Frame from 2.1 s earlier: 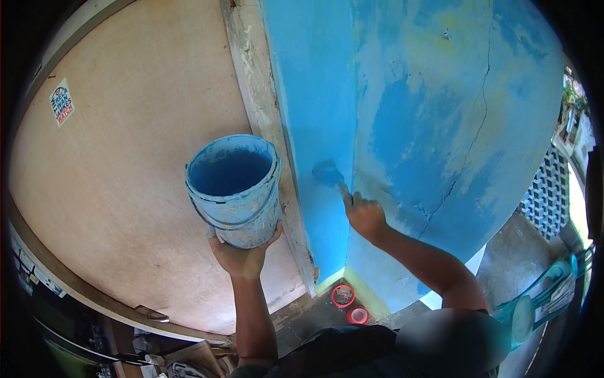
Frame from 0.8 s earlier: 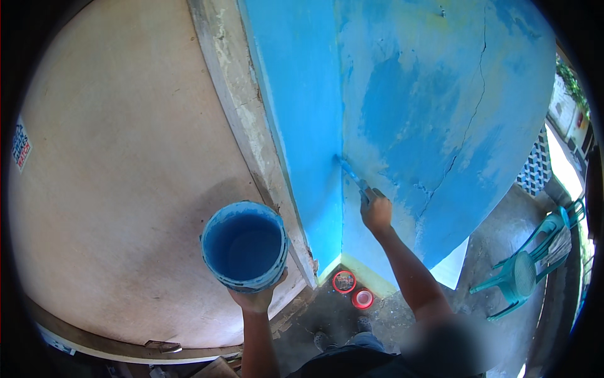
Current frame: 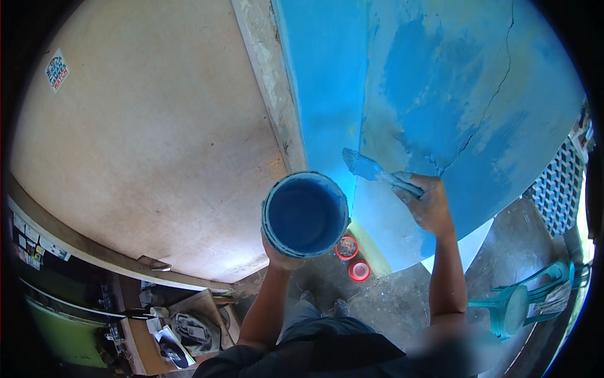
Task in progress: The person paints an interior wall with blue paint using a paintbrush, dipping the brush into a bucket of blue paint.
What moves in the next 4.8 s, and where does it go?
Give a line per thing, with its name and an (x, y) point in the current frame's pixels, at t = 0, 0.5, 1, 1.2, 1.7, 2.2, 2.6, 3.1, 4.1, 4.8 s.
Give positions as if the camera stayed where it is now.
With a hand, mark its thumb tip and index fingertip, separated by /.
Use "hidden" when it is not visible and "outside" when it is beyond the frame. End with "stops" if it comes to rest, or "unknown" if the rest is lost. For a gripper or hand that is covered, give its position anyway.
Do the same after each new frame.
blue paint bucket: (305, 215) (315, 222) (305, 222) (309, 218) (329, 210) (315, 217) (290, 223) (294, 219) (283, 223) (281, 223)
paintbrush: (376, 171) (334, 219) (338, 208) (347, 208) (362, 196) (371, 152) (347, 161) (356, 134) (348, 140) (354, 175)
left hand: (264, 218)/(285, 201) (266, 228)/(288, 209) (261, 235)/(281, 214) (266, 233)/(286, 212) (289, 223)/(314, 205) (281, 231)/(303, 213) (261, 238)/(279, 217) (261, 232)/(281, 215) (250, 235)/(267, 217) (248, 235)/(266, 218)
right hand: (393, 193)/(398, 182) (347, 221)/(341, 206) (359, 221)/(362, 213) (367, 224)/(370, 223) (383, 211)/(381, 222) (375, 173)/(374, 172) (351, 179)/(353, 174) (363, 142)/(364, 145) (351, 143)/(354, 149) (354, 179)/(363, 182)

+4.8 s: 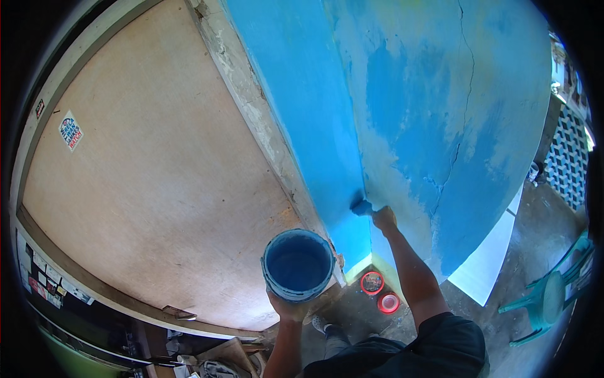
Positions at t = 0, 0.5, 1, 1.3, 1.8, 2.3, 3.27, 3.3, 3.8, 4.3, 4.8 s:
blue paint bucket: (298, 265) (297, 261) (287, 258) (297, 258) (296, 257) (292, 255) (323, 245) (325, 244) (331, 237) (337, 232) (314, 235)
paintbrush: (365, 209) (362, 182) (348, 136) (364, 203) (357, 173) (354, 164) (340, 240) (341, 240) (357, 218) (354, 210) (357, 161)
left hand: (267, 279)/(283, 262) (270, 274)/(286, 257) (289, 274)/(286, 255) (308, 277)/(291, 254) (324, 278)/(293, 254) (302, 272)/(288, 252) (283, 257)/(300, 238) (285, 257)/(301, 238) (295, 255)/(312, 235) (303, 248)/(324, 230) (310, 254)/(308, 235)
right hand: (366, 213)/(376, 214) (367, 195)/(372, 196) (362, 159)/(369, 164) (369, 209)/(372, 215) (364, 191)/(365, 194) (364, 181)/(363, 192) (346, 243)/(357, 232) (348, 245)/(359, 235) (372, 230)/(388, 235) (374, 211)/(384, 227) (363, 181)/(366, 184)

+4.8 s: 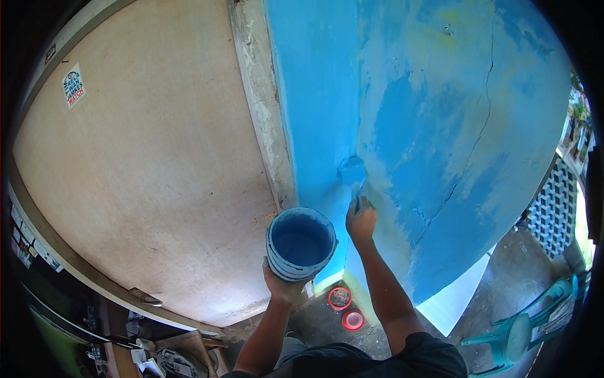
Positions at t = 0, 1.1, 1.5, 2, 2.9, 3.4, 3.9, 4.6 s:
blue paint bucket: (301, 244) (285, 257) (288, 258) (275, 261) (272, 262) (268, 258) (266, 259) (270, 266)
paintbrush: (355, 180) (354, 218) (351, 207) (332, 195) (332, 246) (335, 187) (332, 253) (338, 233)
left hand: (295, 262)/(295, 243) (283, 276)/(277, 254) (259, 270)/(279, 254) (244, 269)/(262, 256) (239, 257)/(261, 251) (239, 255)/(263, 250) (241, 253)/(263, 250) (246, 260)/(264, 256)
right hand: (357, 201)/(359, 204) (358, 230)/(361, 237) (353, 221)/(358, 224) (336, 216)/(339, 217) (334, 255)/(340, 256) (342, 205)/(352, 206) (334, 262)/(341, 261) (340, 247)/(346, 245)

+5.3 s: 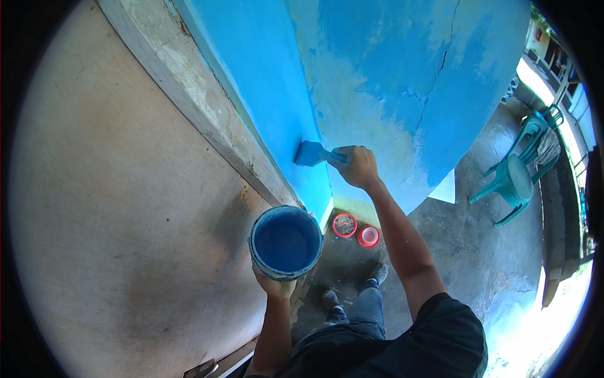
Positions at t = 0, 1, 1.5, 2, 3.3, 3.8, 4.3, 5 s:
blue paint bucket: (286, 242) (298, 226) (266, 234) (269, 233) (235, 177) (199, 147) (142, 72) (137, 68)
paintbrush: (319, 154) (319, 218) (273, 241) (280, 234) hidden hidden hidden hidden
left hand: (257, 257)/(271, 238) (250, 241)/(271, 215) (226, 252)/(240, 227) (229, 250)/(244, 226) (189, 230)/(218, 177) (159, 204)/(188, 151) (110, 157)/(148, 87) (111, 148)/(143, 83)
right hand: (332, 162)/(338, 156) (351, 226)/(355, 208) (297, 244)/(290, 229) (302, 242)/(303, 223) unknown

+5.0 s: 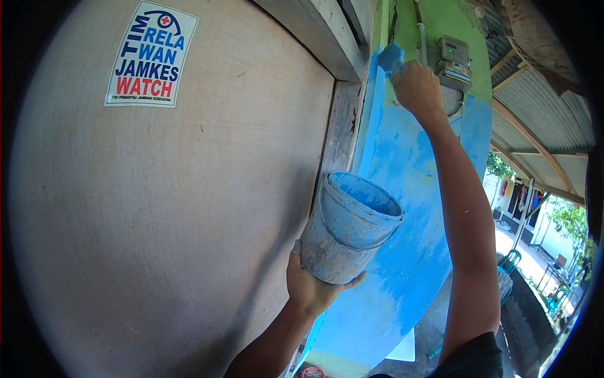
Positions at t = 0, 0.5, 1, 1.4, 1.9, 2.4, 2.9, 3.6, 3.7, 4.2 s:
blue paint bucket: (349, 227) (340, 234) (334, 239) (339, 245) (339, 251) (333, 257) (327, 263) (324, 268) (325, 269) (319, 282)
paintbrush: (394, 62) (378, 104) (373, 116) (383, 95) (378, 115) (370, 168) (363, 186) (365, 207) (362, 221) (334, 274)
left hand: (304, 243)/(334, 229) (298, 249)/(327, 234) (291, 256)/(320, 240) (296, 258)/(325, 245) (297, 265)/(323, 249) (291, 270)/(318, 256) (286, 275)/(314, 262) (288, 277)/(311, 263) (287, 277)/(310, 263) (279, 285)/(298, 271)
right hand: (398, 75)/(405, 77) (386, 114)/(396, 116) (381, 135)/(388, 138) (388, 114)/(396, 118) (385, 132)/(397, 135) (379, 172)/(389, 171) (374, 198)/(380, 194) (385, 216)/(389, 207) (384, 228)/(386, 217) (352, 281)/(356, 273)

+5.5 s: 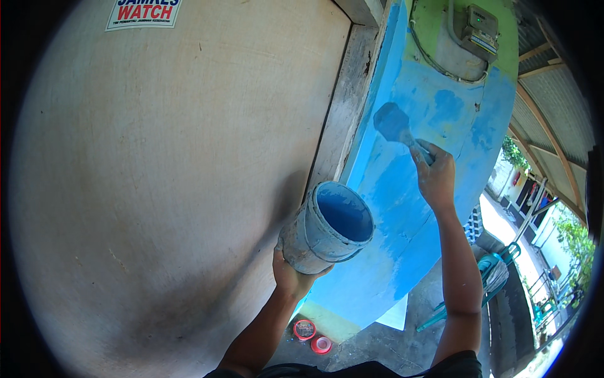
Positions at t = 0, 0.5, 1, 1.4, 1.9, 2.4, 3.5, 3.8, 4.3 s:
blue paint bucket: (327, 228) (325, 226) (326, 229) (324, 241) (308, 257) (301, 268) (301, 277) (301, 278) (306, 270)
paintbrush: (400, 131) (380, 125) (376, 127) (378, 122) (359, 189) (343, 216) (360, 171) (345, 247) (333, 269)
left hand: (284, 237)/(309, 221) (280, 236)/(307, 222) (284, 236)/(309, 222) (282, 245)/(307, 233) (269, 260)/(295, 249) (262, 271)/(286, 259) (259, 280)/(283, 269) (260, 279)/(284, 269) (268, 269)/(288, 260)
right hand: (409, 151)/(412, 150) (390, 144)/(395, 135) (386, 148)/(390, 144) (386, 144)/(390, 138) (369, 205)/(372, 200) (352, 229)/(356, 225) (363, 197)/(367, 195) (354, 257)/(356, 253) (358, 277)/(351, 266)

